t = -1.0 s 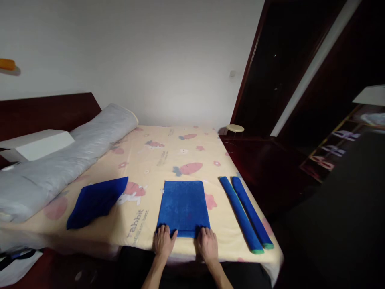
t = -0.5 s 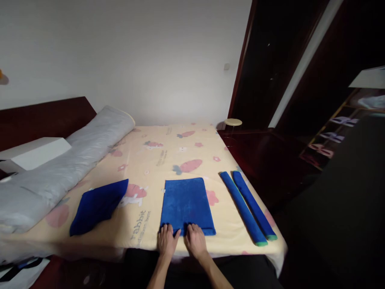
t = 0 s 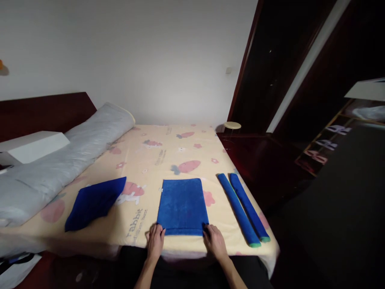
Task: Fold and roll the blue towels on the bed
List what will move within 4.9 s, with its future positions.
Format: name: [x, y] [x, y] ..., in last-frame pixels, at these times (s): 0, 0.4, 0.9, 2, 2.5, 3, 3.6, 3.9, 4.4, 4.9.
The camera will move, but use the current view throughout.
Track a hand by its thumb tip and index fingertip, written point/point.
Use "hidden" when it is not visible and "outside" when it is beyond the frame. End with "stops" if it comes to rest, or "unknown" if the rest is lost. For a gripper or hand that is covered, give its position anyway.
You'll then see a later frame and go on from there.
left hand: [163, 229]/[163, 232] [156, 230]/[160, 230] [195, 241]/[197, 225] [162, 232]/[165, 231] [155, 236]/[162, 232] [154, 231]/[156, 229] [154, 229]/[157, 228] [157, 230]/[164, 225] [167, 232]/[173, 226] [170, 230]/[176, 227]
right hand: [206, 231]/[204, 228] [209, 232]/[206, 233] [209, 231]/[206, 233] [194, 245]/[186, 233] [213, 236]/[204, 231] [210, 230]/[206, 227] [209, 228]/[207, 225] [208, 228]/[204, 222] [194, 233]/[190, 225] [192, 231]/[188, 225]

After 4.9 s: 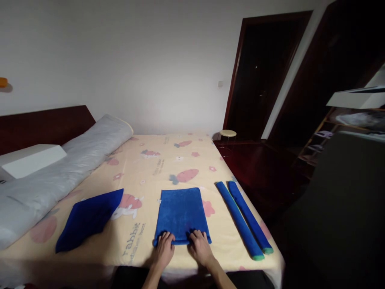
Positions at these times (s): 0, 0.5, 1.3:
left hand: [169, 246]/[175, 242] [171, 247]/[179, 238] [160, 246]/[163, 244]
right hand: [193, 246]/[188, 239] [191, 245]/[186, 236] [205, 240]/[201, 239]

